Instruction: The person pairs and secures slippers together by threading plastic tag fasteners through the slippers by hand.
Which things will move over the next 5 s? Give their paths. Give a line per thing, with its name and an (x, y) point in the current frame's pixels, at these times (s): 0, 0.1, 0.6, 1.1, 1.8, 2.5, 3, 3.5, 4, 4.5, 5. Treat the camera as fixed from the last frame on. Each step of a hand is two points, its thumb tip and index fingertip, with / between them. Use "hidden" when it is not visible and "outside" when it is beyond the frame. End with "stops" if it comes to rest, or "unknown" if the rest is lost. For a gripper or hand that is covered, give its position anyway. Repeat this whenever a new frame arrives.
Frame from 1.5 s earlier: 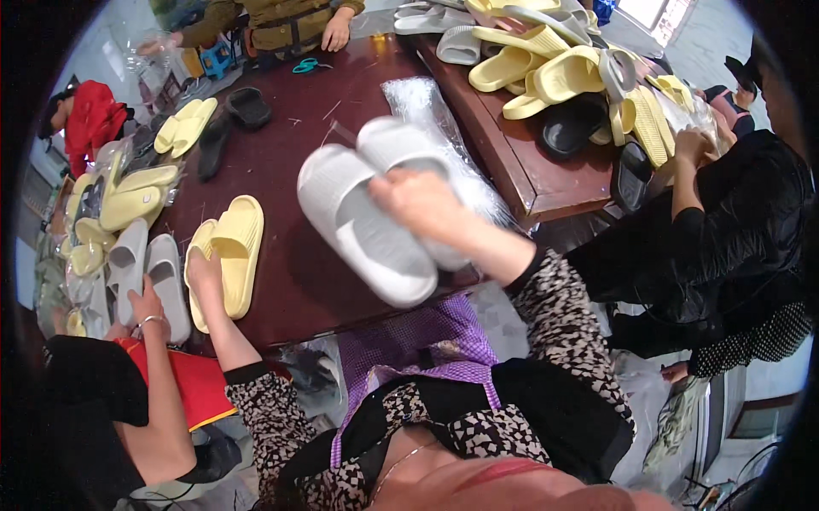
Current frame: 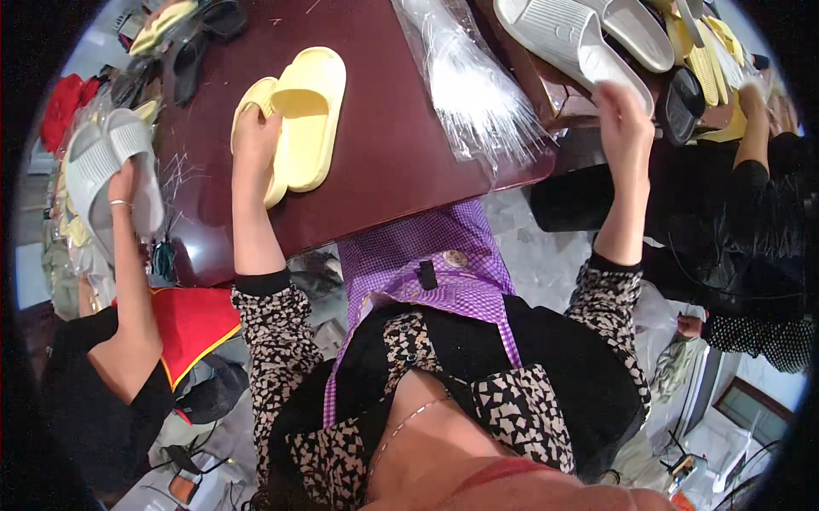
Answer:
pair of yellow slippers: (292, 123) (299, 118) (301, 119) (310, 129) (284, 144) stops
clear plastic tag fastener: hidden hidden hidden (612, 154) (614, 189) (541, 138) (598, 185) (741, 280) (428, 147) (329, 228) (324, 186)
left hand: (280, 110)/(269, 108) (280, 101)/(267, 101) (280, 101)/(269, 104) (288, 114)/(278, 117) (531, 159)/(533, 148) (526, 152)/(530, 127) (502, 143)/(491, 84) (498, 131)/(485, 73) (432, 187)/(445, 179) (293, 247)/(289, 241) (302, 216)/(300, 211)
right hand: (604, 97)/(605, 83) (594, 123)/(596, 111) (563, 142)/(568, 141) (647, 187)/(644, 187) (718, 244)/(713, 234) (589, 147)/(574, 135) (620, 183)/(613, 179) (740, 278)/(729, 285) (473, 55)/(455, 56) (345, 178)/(342, 184) (342, 155)/(344, 166)

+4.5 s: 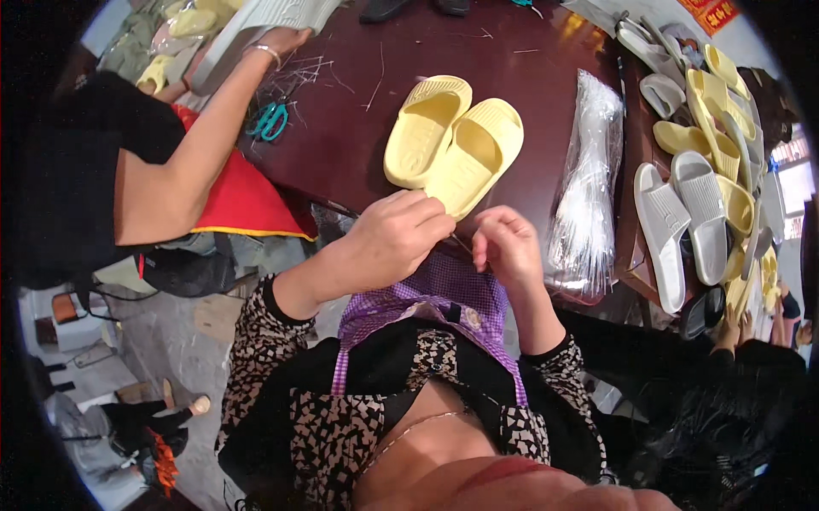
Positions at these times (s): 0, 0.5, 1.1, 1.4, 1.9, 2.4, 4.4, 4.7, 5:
pair of yellow slippers: (453, 144) (453, 144) (453, 144) (457, 149) (464, 175) (465, 192) (455, 203) (451, 207) (468, 205)
clear plastic tag fastener: (466, 243) (464, 205) (487, 134) (486, 114) (502, 113) (471, 113) (479, 115) (476, 119) hidden
left hand: (438, 235)/(444, 229) (439, 214)/(440, 209) (444, 140)/(440, 140) (446, 127)/(442, 126) (460, 156)/(456, 154) (472, 178)/(467, 173) (473, 109)/(475, 110) (471, 116)/(474, 115) (470, 115)/(475, 113)
right hand: (494, 217)/(486, 218) (487, 194)/(481, 202) (523, 127)/(522, 139) (503, 103)/(514, 113) (503, 94)/(505, 99) (471, 103)/(470, 107) (488, 122)/(486, 120) stops

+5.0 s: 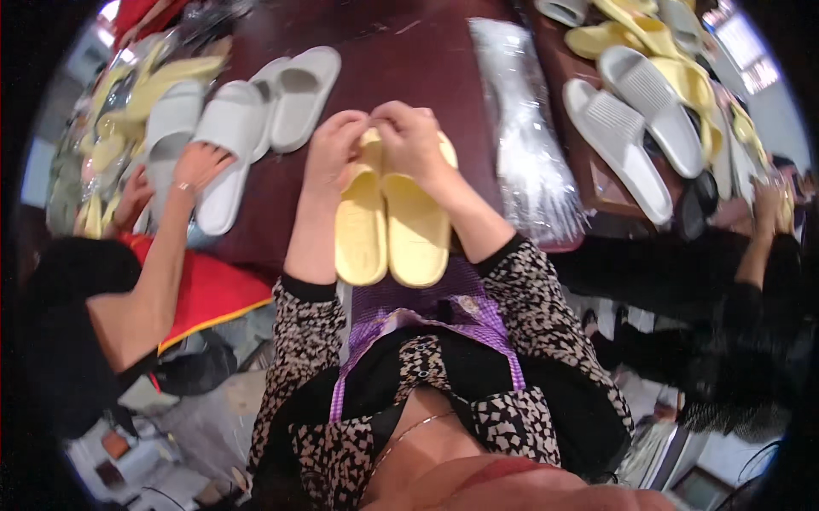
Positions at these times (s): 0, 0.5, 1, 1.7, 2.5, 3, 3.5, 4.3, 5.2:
pair of yellow slippers: (394, 211) (388, 200) (394, 185) (675, 54) hidden hidden hidden hidden hidden
pair of light grey slippers: (293, 100) (293, 100) (293, 100) (293, 100) (335, 135) (362, 140) (342, 148) stops
clear plastic tag fastener: hidden hidden hidden hidden hidden (572, 223) (569, 258) (577, 249) (715, 411)
left hand: (362, 121)/(366, 117) (307, 124)/(307, 118) (307, 128)/(305, 121) (311, 119)/(308, 112) (339, 122)/(329, 109) (395, 155)/(388, 137) (550, 246)/(559, 235) (564, 256)/(570, 242) (532, 197)/(536, 145)
right hand: (380, 118)/(376, 115) (393, 212)/(381, 187) (387, 181)/(382, 168) (692, 81)/(695, 55) (597, 238)/(598, 229) (584, 226)/(586, 227) (580, 272)/(587, 278) (586, 255)/(583, 249) (706, 415)/(709, 412)

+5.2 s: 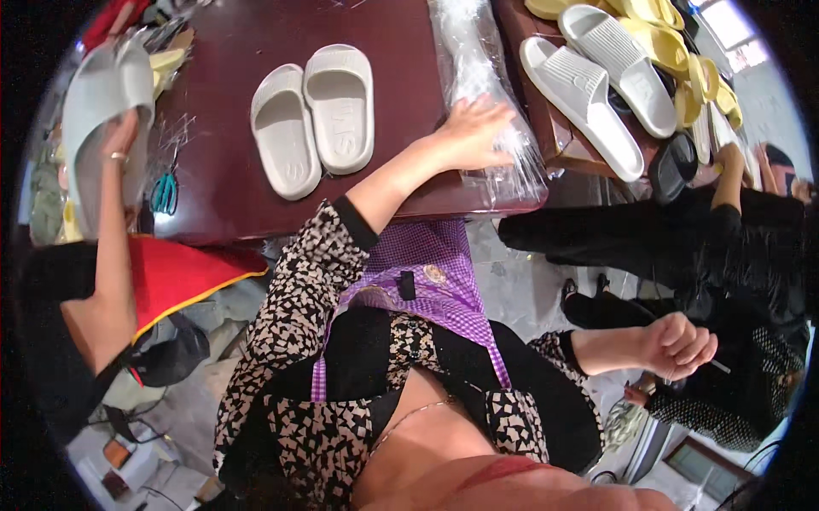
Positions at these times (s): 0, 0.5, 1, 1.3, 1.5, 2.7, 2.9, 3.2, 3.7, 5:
pair of light grey slippers: (314, 120) (314, 120) (314, 120) (314, 120) (314, 120) (330, 125) (323, 125) (335, 114) (340, 123) (360, 151)
clear plastic tag fastener: (704, 358) (623, 256) (415, 119) (417, 215) (402, 205) hidden hidden hidden hidden hidden
left hand: (507, 158)/(509, 110) (554, 256)/(566, 251) (443, 227)/(444, 221) (376, 229)/(372, 225) (357, 218)/(352, 218) (316, 136)/(317, 130) (312, 144)/(313, 138) (330, 155)/(328, 148) (331, 106)/(330, 102) (338, 135)/(336, 135)
right hand: (695, 362)/(698, 360) (695, 262)/(691, 267) (627, 167)/(624, 158) (445, 135)/(440, 130) (399, 128)/(401, 121) (368, 48)/(372, 48) (367, 45)/(369, 45) (370, 40)/(367, 39) (357, 40)/(356, 37) (319, 89)/(315, 88)

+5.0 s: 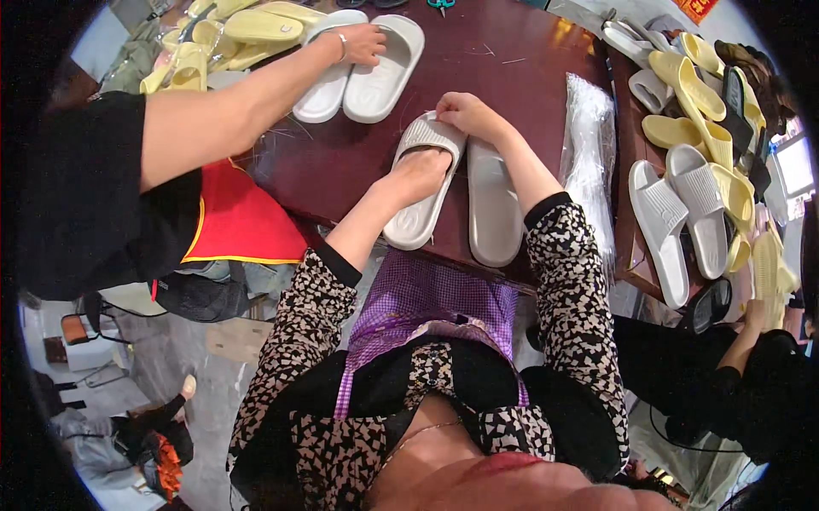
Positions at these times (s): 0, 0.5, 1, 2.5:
clear plastic tag fastener: hidden (496, 85) (490, 100) (480, 115)
left hand: (443, 165)/(441, 164) (443, 154)/(453, 136) (482, 113)/(484, 118) (477, 113)/(477, 113)
right hand: (441, 115)/(438, 113) (494, 88)/(491, 85) (501, 102)/(499, 100) (490, 122)/(490, 123)

